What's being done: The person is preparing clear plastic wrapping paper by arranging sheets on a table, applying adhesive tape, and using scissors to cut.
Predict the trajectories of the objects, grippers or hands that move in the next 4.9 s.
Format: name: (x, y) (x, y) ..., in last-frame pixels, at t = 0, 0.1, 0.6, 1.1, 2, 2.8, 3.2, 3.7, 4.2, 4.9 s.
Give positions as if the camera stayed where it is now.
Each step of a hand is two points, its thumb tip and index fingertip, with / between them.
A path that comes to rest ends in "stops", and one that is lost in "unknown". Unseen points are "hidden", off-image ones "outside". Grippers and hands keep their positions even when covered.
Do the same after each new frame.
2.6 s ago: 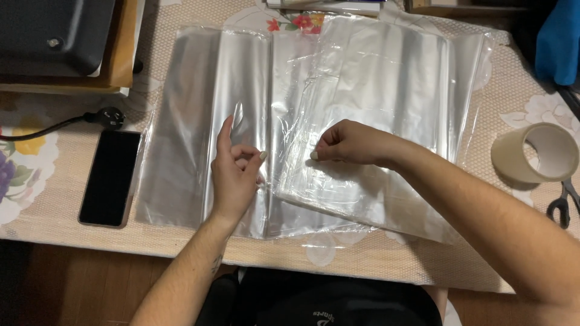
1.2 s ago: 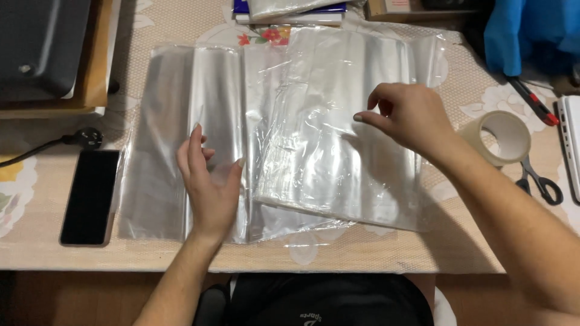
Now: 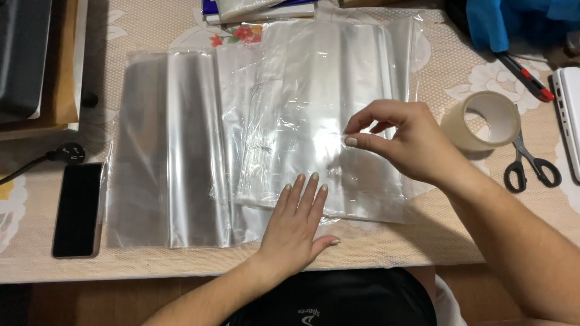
pack of clear plastic sheets: (328, 122) (327, 120) (325, 119) (325, 121) (334, 120) (337, 124) (332, 123) (331, 121) (343, 126) (540, 49)
left hand: (339, 239)/(324, 187) (345, 241)/(327, 185) (351, 248)/(333, 187) (351, 248)/(332, 188) (316, 164)/(282, 123) (328, 61)/(300, 38) (307, 52)/(276, 35) (245, 83)/(239, 93) (268, 56)/(273, 53) outside
right hand: (347, 140)/(345, 133) (342, 145)/(340, 139) (324, 165)/(318, 164) (317, 162)/(321, 158) (342, 132)/(374, 98) (357, 64)/(386, 42) (361, 61)/(390, 42) (327, 193)/(329, 157) (296, 211)/(307, 173) (537, 72)/(549, 49)

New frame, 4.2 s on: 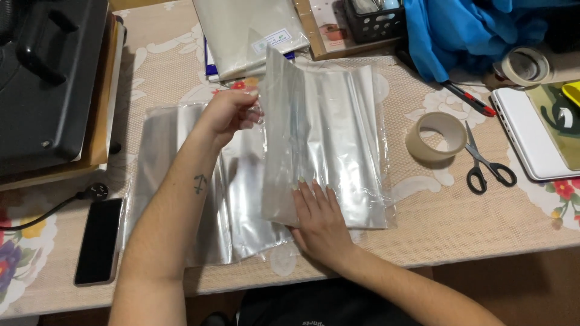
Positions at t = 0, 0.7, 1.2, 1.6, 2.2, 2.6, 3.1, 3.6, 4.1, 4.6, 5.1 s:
pack of clear plastic sheets: (322, 149) (438, 76) (406, 27) outside (250, 22) (251, 32) (256, 29) (255, 43) stops
folded stack of shiny clear plastic sheets: (227, 186) (227, 186) (227, 186) (227, 186) (227, 186) (227, 186) (227, 186) (227, 186) (227, 186) (228, 177) (243, 176)
left hand: (256, 100)/(260, 98) outside (321, 96)/(384, 106) (205, 16)/(205, 13) (211, 8)/outside (216, 41)/(218, 38) (213, 44)/(199, 36) (240, 121)/(225, 96) (199, 193)/(169, 178) (243, 169)/(211, 152) (232, 169)/(220, 151)
right hand: (290, 227)/(295, 191) (441, 91)/(448, 76) outside outside (289, 36)/(288, 36) (282, 24)/(281, 25) (337, 24)/(339, 4) (296, 115)/(297, 78) (309, 169)/(321, 134) (307, 150)/(319, 146) (317, 154)/(322, 156)

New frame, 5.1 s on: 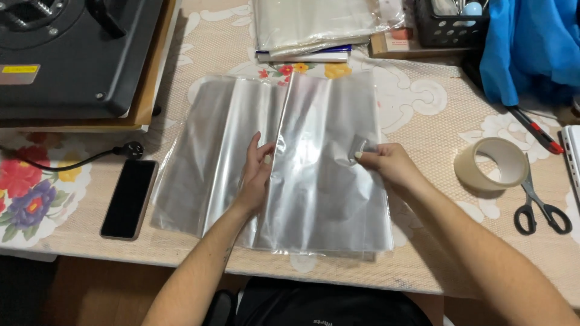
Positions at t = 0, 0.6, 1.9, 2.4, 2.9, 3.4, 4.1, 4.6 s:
folded stack of shiny clear plastic sheets: (274, 165) (274, 165) (271, 162) (275, 164) (275, 166) (280, 168) (293, 171) (310, 167)
left hand: (266, 157)/(256, 136) (310, 185)/(292, 151) (328, 225)/(338, 214) (363, 254)/(348, 240) (329, 250)/(347, 245) (364, 227)/(362, 225) (340, 236)/(336, 175) (342, 156)/(332, 126)
right hand: (353, 157)/(357, 160) (363, 183)/(383, 149) (371, 242)/(362, 232) (380, 235)/(382, 197) (403, 217)/(397, 201) (412, 171)/(375, 186) (374, 156)/(376, 157) (399, 155)/(400, 155)

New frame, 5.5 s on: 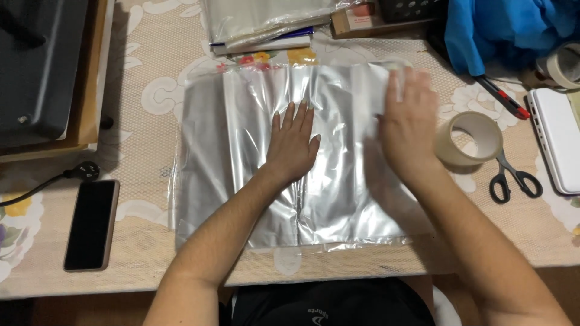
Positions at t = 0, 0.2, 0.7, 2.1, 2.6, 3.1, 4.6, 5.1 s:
left hand: (318, 137)/(311, 111) (323, 137)/(317, 108) (285, 132)/(258, 107) (230, 131)/(193, 119) (209, 139)/(191, 120) (307, 152)/(307, 126) (318, 159)/(295, 122) (275, 137)/(271, 135)
right hand: (382, 120)/(394, 75) (280, 110)/(270, 94) (301, 95)/(316, 70) (291, 144)/(300, 108) (302, 149)/(314, 119) (307, 142)/(297, 122) (378, 129)/(386, 97) (404, 129)/(416, 97)

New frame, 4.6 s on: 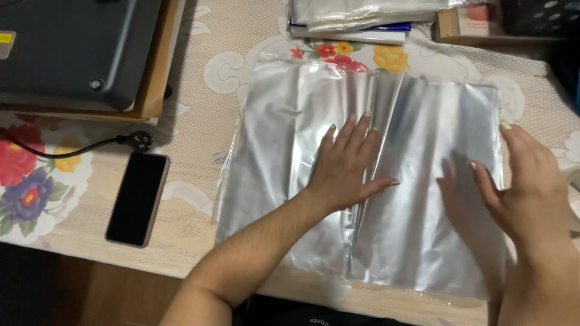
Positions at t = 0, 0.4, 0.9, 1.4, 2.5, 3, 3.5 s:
left hand: (393, 181)/(374, 134) (351, 148)/(347, 145) (362, 137)/(359, 143) outside outside unknown
right hand: (477, 164)/(504, 130) (506, 167)/(535, 134) unknown

